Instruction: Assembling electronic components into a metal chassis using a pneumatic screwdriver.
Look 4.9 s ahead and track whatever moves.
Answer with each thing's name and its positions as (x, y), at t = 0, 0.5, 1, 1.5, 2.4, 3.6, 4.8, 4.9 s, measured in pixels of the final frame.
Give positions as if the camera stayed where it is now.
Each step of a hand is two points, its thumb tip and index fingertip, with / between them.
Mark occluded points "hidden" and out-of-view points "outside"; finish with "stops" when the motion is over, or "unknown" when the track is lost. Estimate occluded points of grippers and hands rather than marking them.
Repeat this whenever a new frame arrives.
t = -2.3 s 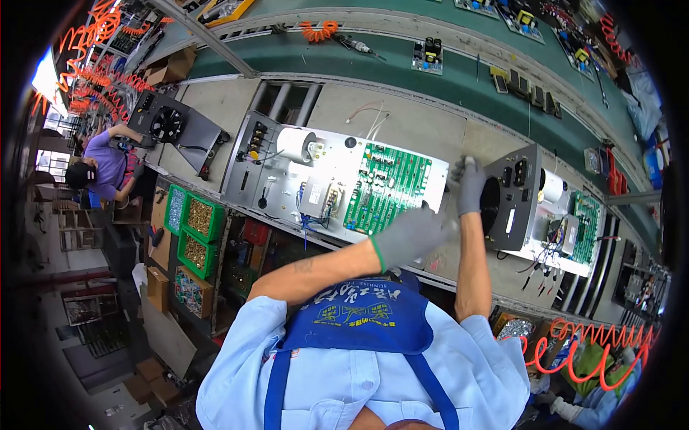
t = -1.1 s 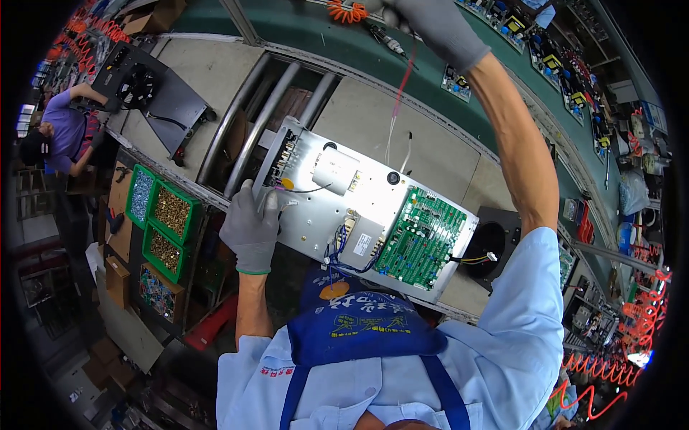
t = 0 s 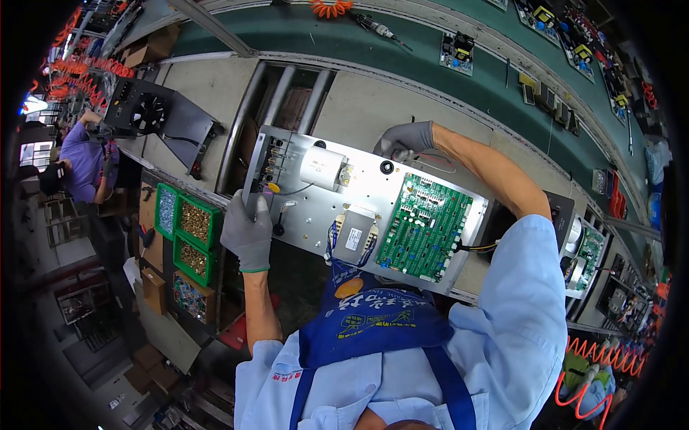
metal chassis with green circuit board: (364, 206) (365, 208) (363, 206) (366, 207) (385, 172) (428, 179) (544, 240) (548, 248)
beige conveyor pallet board: (393, 116) (393, 116) (393, 116) (393, 116) (393, 116) (393, 116) (494, 263) (495, 258)
left hand: (259, 198)/(242, 190) (257, 193)/(240, 187) (266, 191)/(245, 182) (266, 196)/(267, 179) (270, 155)/(272, 134) (285, 145)/(291, 136) (523, 224)/(528, 208) (520, 239)/(521, 220)
right hand: (388, 158)/(381, 168) (396, 158)/(397, 149) (288, 174)/(302, 159) (304, 293)/(307, 267) (426, 223)/(416, 219) (439, 238)/(426, 238) (491, 279)/(486, 273) (461, 282)/(454, 281)

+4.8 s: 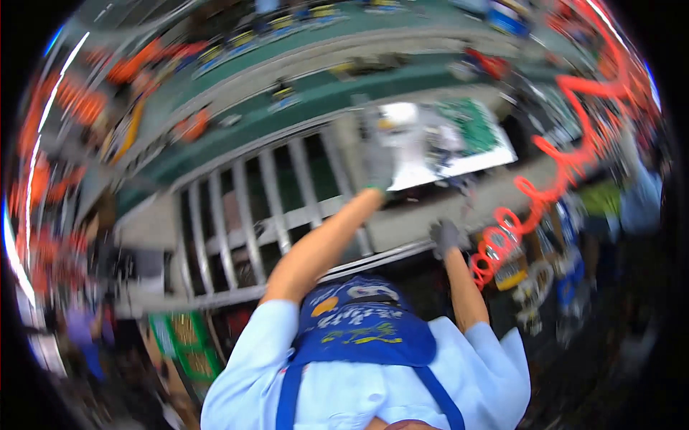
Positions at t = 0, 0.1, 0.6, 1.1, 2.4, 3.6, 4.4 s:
gray metal chassis with black fan: (124, 271) (124, 271) (124, 271) (124, 271) (193, 230) (246, 216) (215, 246)
beige conveyor pallet board: (145, 231) (145, 231) (145, 231) (148, 229) (224, 201) (299, 183) (299, 183)
left hand: (398, 148)/(393, 136) (403, 157)/(394, 147) (206, 257)/(202, 257) (179, 281)/(167, 277) (305, 270)/(291, 259) (236, 243)/(233, 240) (195, 227)/(196, 224)
right hand: (448, 222)/(441, 222) (428, 247)/(423, 251) (408, 299)/(408, 302) (382, 287)/(388, 289) (366, 275)/(370, 276) (385, 241)/(392, 239) (346, 224)/(354, 227)

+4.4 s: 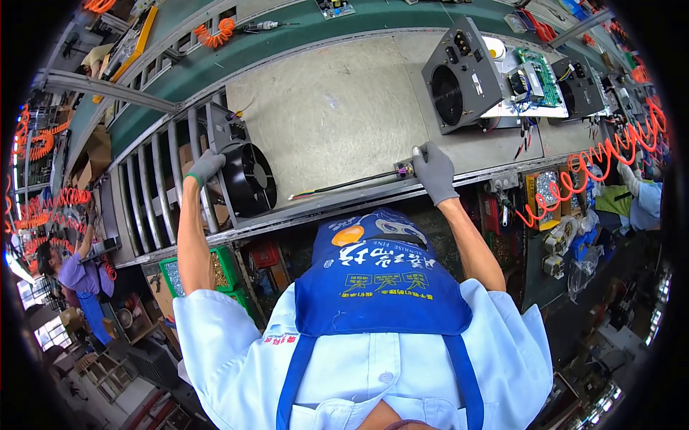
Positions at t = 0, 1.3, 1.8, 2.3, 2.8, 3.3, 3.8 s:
gray metal chassis with black fan: (307, 188) (269, 162) (259, 147) (261, 150) (354, 179) (363, 190) (349, 177)
left hand: (220, 162)/(219, 159) (409, 148)/(417, 164) (407, 153)/(411, 153) (413, 159)/(421, 161) (405, 151)/(408, 151) (380, 169)/(379, 166) (361, 182)/(349, 168)
right hand: (416, 151)/(422, 155) (417, 158)/(420, 159) (418, 157)/(421, 157) (418, 156)/(421, 154) (417, 152)/(421, 150) (449, 240)/(452, 239) (541, 271)/(544, 271)

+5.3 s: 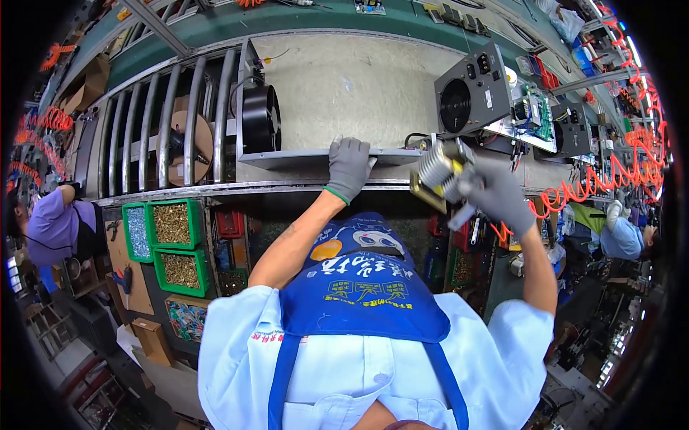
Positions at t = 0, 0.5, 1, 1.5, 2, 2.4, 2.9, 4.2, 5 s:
gray metal chassis with black fan: (318, 153) (314, 152) (322, 167) (311, 146) (314, 144) (288, 144) (317, 148) stops
coil inductor with metal tabs: (444, 174) (363, 121) (367, 113) stops
left hand: (373, 161)/(366, 148) (344, 161)/(325, 156) (342, 162)/(324, 156) (318, 159)/(296, 146) (193, 227)/(184, 222) (195, 222)/(183, 211) (195, 224)/(191, 219) (167, 231)/(172, 229) (296, 198)/(300, 197)
right hand: (464, 188)/(467, 179) (377, 118)/(377, 116) (376, 102)/(374, 102) (382, 88)/(374, 82) (352, 104)/(352, 92) (285, 151)/(283, 136) (285, 208)/(285, 198) (349, 229)/(351, 223) (464, 204)/(469, 200)

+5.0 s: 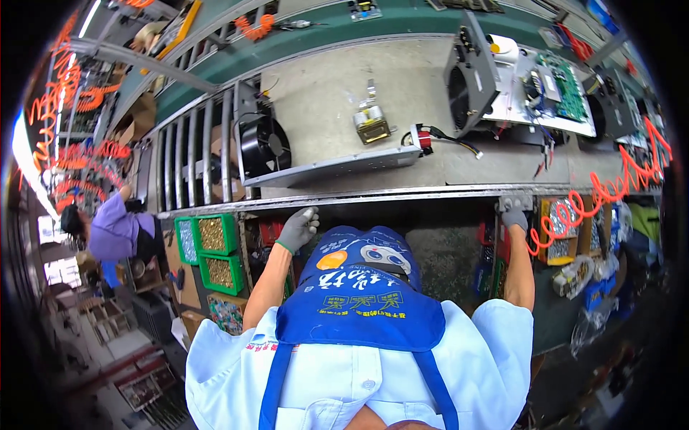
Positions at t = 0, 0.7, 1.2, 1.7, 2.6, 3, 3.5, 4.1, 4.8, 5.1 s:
silver pneumatic screwdriver: hidden (467, 244) (409, 238) (347, 225) (306, 232) (307, 230) (323, 228) (404, 247) (412, 230) (405, 218)
left hand: (308, 212)/(314, 210) (377, 187)/(373, 185) (371, 177)/(374, 177) (322, 189)/(328, 195) (205, 243)/(201, 240) (197, 244)/(197, 242) (243, 218)/(248, 212) (368, 176)/(366, 172) (354, 184)/(349, 181) (345, 178)/(346, 177)
right hand: (501, 208)/(509, 204) (464, 259)/(468, 254) (410, 261)/(421, 251) (350, 251)/(362, 243) (307, 256)/(314, 247) (308, 256)/(315, 246) (321, 256)/(333, 244) (389, 270)/(399, 266) (406, 254)/(415, 245) (400, 242)/(409, 235)

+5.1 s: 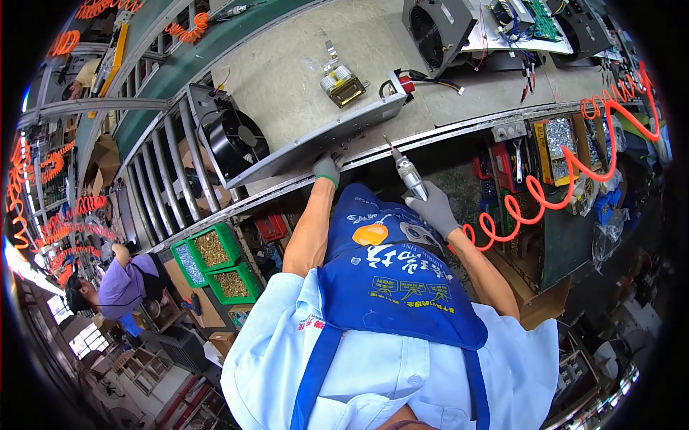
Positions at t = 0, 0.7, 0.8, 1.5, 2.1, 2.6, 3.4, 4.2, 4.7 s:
coil inductor with metal tabs: (341, 85) (341, 85) (341, 85) (365, 110) (367, 119) (369, 116) (361, 113) stops
left hand: (333, 148)/(333, 148) (317, 87)/(322, 84) (316, 69)/(320, 69) (369, 85)/(371, 85) (369, 96)/(370, 94) (372, 96)/(373, 94) (379, 124)/(379, 124) (377, 133)/(381, 135) (381, 90)/(371, 86)
right hand: (410, 201)/(417, 192) (398, 184)/(407, 179) (398, 186)/(408, 180) (392, 191)/(404, 185) (392, 192)/(403, 186) (393, 188)/(405, 182) stops

